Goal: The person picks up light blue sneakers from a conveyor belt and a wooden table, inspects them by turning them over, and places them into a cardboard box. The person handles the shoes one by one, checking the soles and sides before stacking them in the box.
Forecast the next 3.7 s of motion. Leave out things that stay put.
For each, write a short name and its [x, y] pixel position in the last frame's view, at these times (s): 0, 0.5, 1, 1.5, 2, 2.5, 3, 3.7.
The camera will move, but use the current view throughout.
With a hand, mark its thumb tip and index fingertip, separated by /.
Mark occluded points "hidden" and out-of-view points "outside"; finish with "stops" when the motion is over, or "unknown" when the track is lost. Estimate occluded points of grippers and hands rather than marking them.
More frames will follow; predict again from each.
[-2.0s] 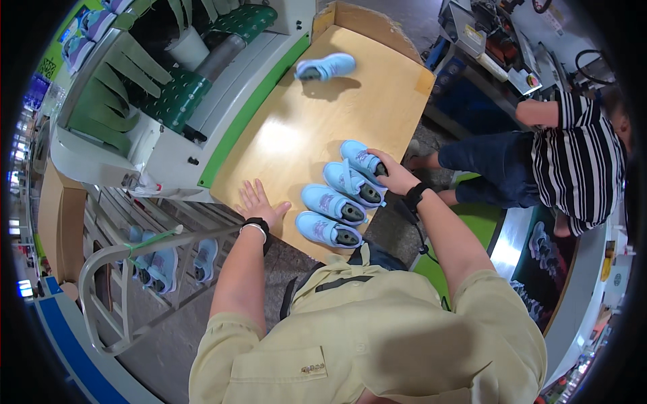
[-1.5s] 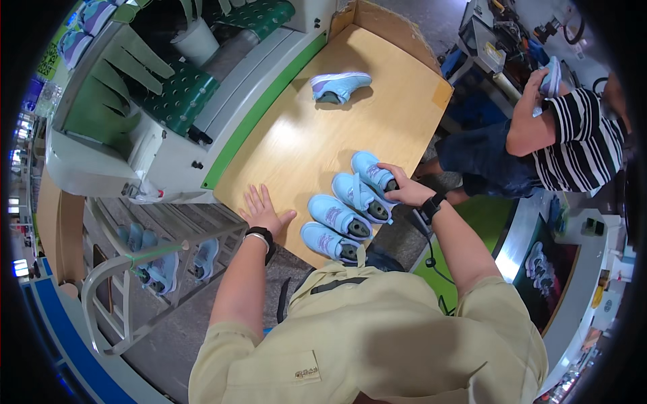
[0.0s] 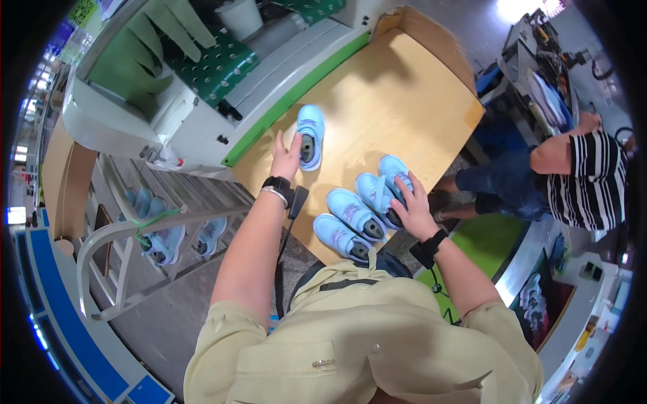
light blue sneaker: [396, 177] [398, 179] [408, 177] [325, 130] [311, 153] stops
light blue sneaker: [343, 238] [343, 238] [343, 238] [343, 238] [343, 238] [343, 238] [343, 238] [336, 223]
light blue sneaker: [309, 136] [305, 159] [296, 172] [289, 168] [284, 158] [286, 170] stops
light blue sneaker: hidden [366, 59] [366, 59] [366, 59] [370, 51] [373, 88] [336, 142] [336, 142]
left hand: [301, 139]/[279, 133] [304, 177]/[280, 154] [301, 193]/[274, 173] [302, 188]/[269, 174] [318, 184]/[301, 156] [330, 191]/[316, 157] [327, 184]/[301, 146] [327, 223]/[318, 223]
right hand: [395, 198]/[402, 175] [404, 193]/[411, 171] [411, 187]/[419, 167] [333, 155]/[341, 129] [349, 83]/[357, 59] [374, 104]/[385, 80] [383, 166]/[381, 139] [385, 220]/[391, 190]

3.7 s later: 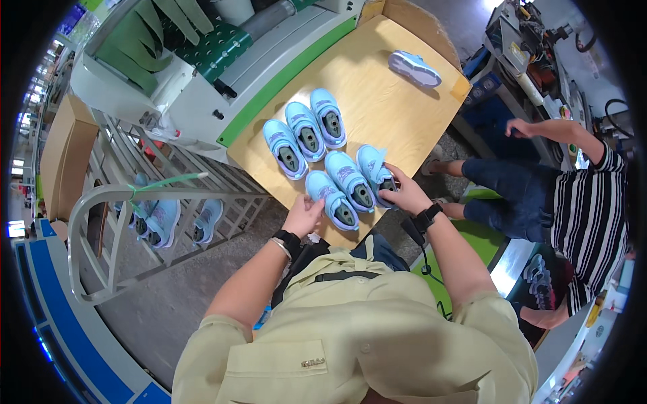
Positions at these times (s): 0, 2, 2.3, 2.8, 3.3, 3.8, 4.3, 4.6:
light blue sneaker with loose strap: [377, 174] [371, 166] [371, 166] [371, 166] [371, 166] [365, 162] [382, 77] outside
light blue sneaker: [414, 69] [410, 92] [407, 144] [410, 138] [409, 128] [301, 127] [209, 52] [207, 32]
left hand: [323, 199]/[314, 201] [343, 227]/[299, 204] [334, 226]/[293, 200] [336, 219]/[296, 193] [346, 178]/[313, 143] [319, 132]/[282, 116] [223, 38]/[189, 42] [215, 22]/[185, 21]
right hand: [381, 192]/[385, 164] [430, 117]/[432, 107] [429, 141]/[428, 134] [406, 158]/[417, 150] [403, 133]/[411, 127] [374, 192]/[376, 156] [391, 89]/[399, 59] outside

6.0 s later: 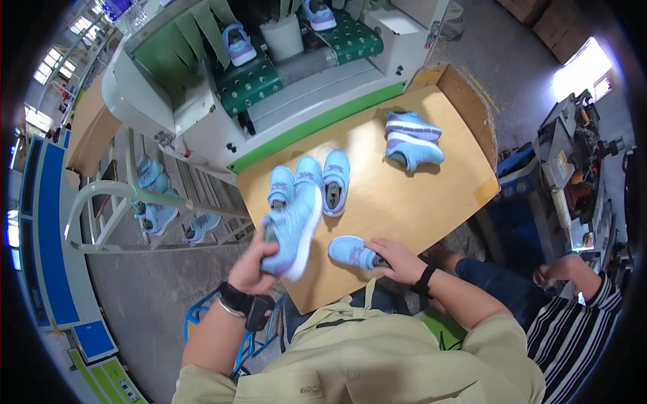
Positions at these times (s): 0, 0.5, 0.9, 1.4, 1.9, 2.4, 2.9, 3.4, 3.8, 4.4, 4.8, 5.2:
light blue sneaker: [355, 252] [386, 131] [337, 34] [321, 16] [321, 16] [321, 16] [321, 16] [321, 16] [321, 16] hidden hidden hidden
light blue sneaker: [293, 232] [252, 66] [256, 43] [256, 43] [256, 43] [256, 43] [256, 43] [256, 43] [256, 43] hidden hidden hidden
light blue sneaker: [412, 126] [412, 126] [412, 126] [416, 190] [406, 202] [352, 195] [264, 102] [254, 53] [243, 48] stops
light blue sneaker: [413, 151] [413, 151] [413, 151] [397, 172] [379, 201] [379, 212] [382, 170] [337, 22] [327, 15] stops
light blue sneaker: hidden hidden hidden hidden hidden [535, 172] [535, 172] [535, 172] [395, 142] [382, 174] [333, 212] [265, 254]
left hand: [276, 244]/[276, 211] [259, 75]/[230, 65] [274, 93]/[246, 65] [391, 178]/[382, 151] [377, 237]/[373, 197] [359, 226]/[328, 184] [278, 128]/[239, 100] [282, 86]/[243, 56] [320, 200]/[307, 165] [333, 211]/[323, 173] [359, 241]/[316, 203] [282, 265]/[254, 237]
right hand: [379, 271]/[370, 242] [399, 150]/[409, 113] [354, 41]/[361, 27] [419, 155]/[415, 149] [400, 211]/[417, 205] [375, 228]/[387, 198] [389, 190]/[403, 157] [357, 42]/[373, 23] [389, 149]/[395, 138] [370, 189]/[392, 166] [355, 254]/[356, 210] [327, 193]/[341, 161]

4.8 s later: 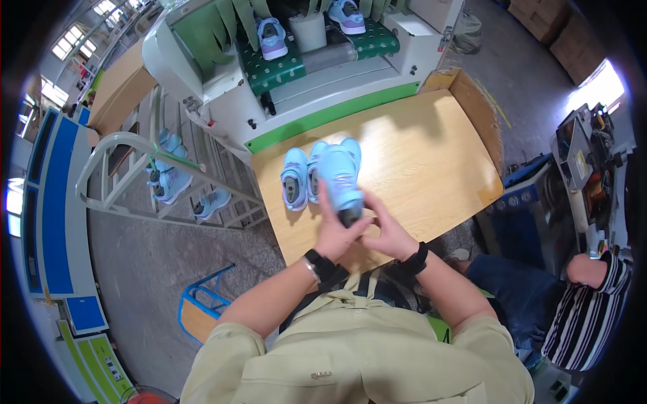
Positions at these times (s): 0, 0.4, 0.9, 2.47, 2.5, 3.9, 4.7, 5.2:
light blue sneaker: [294, 179] [294, 179] [294, 179] [315, 194] [317, 194] hidden [318, 216] [318, 216]
light blue sneaker: [351, 154] [345, 166] [357, 201] [352, 20] [352, 20] hidden hidden hidden
light blue sneaker: [341, 184] [272, 220] [268, 113] [268, 45] [268, 45] hidden hidden hidden
light blue sneaker: hidden hidden [444, 146] [359, 176] [358, 176] hidden hidden [344, 188]
left hand: [363, 220]/[325, 182] [286, 239]/[261, 213] [280, 148]/[267, 120] [327, 193]/[306, 169] [329, 189]/[310, 165] [387, 235]/[396, 211] outside outside
right hand: [359, 233]/[363, 191] [336, 178]/[351, 150] [363, 224]/[365, 194] [357, 199]/[366, 170] [354, 199]/[365, 170] outside outside outside

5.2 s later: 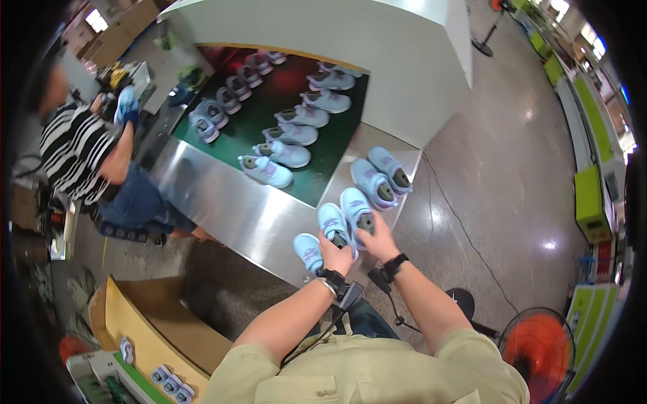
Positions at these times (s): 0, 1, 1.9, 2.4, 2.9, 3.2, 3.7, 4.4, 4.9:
light blue sneaker: [336, 229] outside outside outside hidden hidden hidden hidden hidden
light blue sneaker: [358, 215] [145, 391] outside outside hidden hidden hidden hidden hidden
light blue sneaker: [373, 183] [373, 183] [373, 183] [373, 183] [373, 183] [373, 183] [349, 219] [148, 387] outside
light blue sneaker: [389, 169] [389, 169] [389, 169] [389, 169] [389, 169] [394, 172] [381, 210] [156, 358] [134, 397]
light blue sneaker: [309, 252] [309, 252] [309, 252] [309, 252] [309, 252] [319, 268] [317, 258] [317, 258] hidden
left hand: [346, 247]/[319, 230] outside [192, 397]/[192, 401] [231, 382]/[215, 385] [271, 334]/[262, 321] [314, 268]/[310, 255] [358, 228]/[342, 226] [175, 385]/[164, 365] outside
right hand: [356, 231]/[369, 209] [143, 386]/[142, 377] [165, 352]/[162, 351] [240, 332]/[237, 325] [368, 264]/[371, 263] [395, 186]/[409, 169] [374, 225]/[385, 211] [181, 357]/[175, 339] [142, 387]/[145, 384]

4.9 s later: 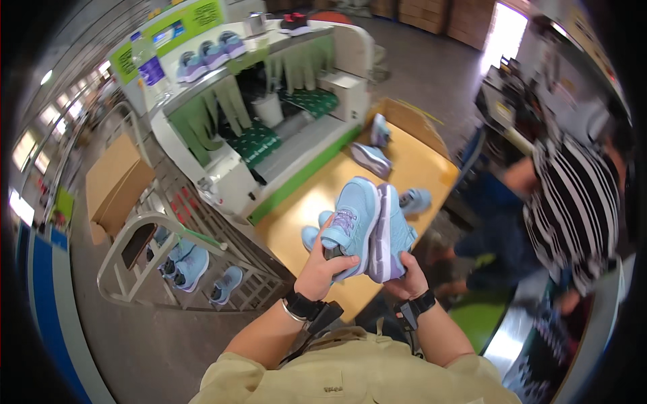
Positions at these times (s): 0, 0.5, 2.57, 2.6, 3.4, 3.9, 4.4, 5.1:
light blue sneaker: [351, 227] [244, 117] [228, 129] [228, 129] hidden hidden hidden hidden
light blue sneaker: [391, 233] [305, 83] [288, 93] [288, 93] hidden hidden hidden hidden
light blue sneaker: hidden hidden [457, 394] [455, 388] [435, 241] [387, 200] [402, 192] [277, 122]
light blue sneaker: [414, 201] [414, 201] [414, 201] [414, 201] [414, 201] [364, 202] [368, 208] [368, 212]
light blue sneaker: hidden hidden [462, 209] [462, 209] [462, 209] [462, 209] [399, 104] [400, 147]
left hand: [354, 258]/[340, 220] [253, 137]/[224, 140] [327, 317]/[325, 291] [327, 317]/[326, 292] [327, 322]/[330, 305] [386, 218]/[373, 200] [377, 206]/[370, 198] [283, 131]/[253, 124]
right hand: [400, 253]/[381, 235] [307, 106]/[318, 86] [445, 402]/[461, 399] [442, 397]/[459, 392] [428, 243]/[447, 237] [391, 222]/[398, 205] [401, 164]/[407, 152] [403, 211]/[406, 189]

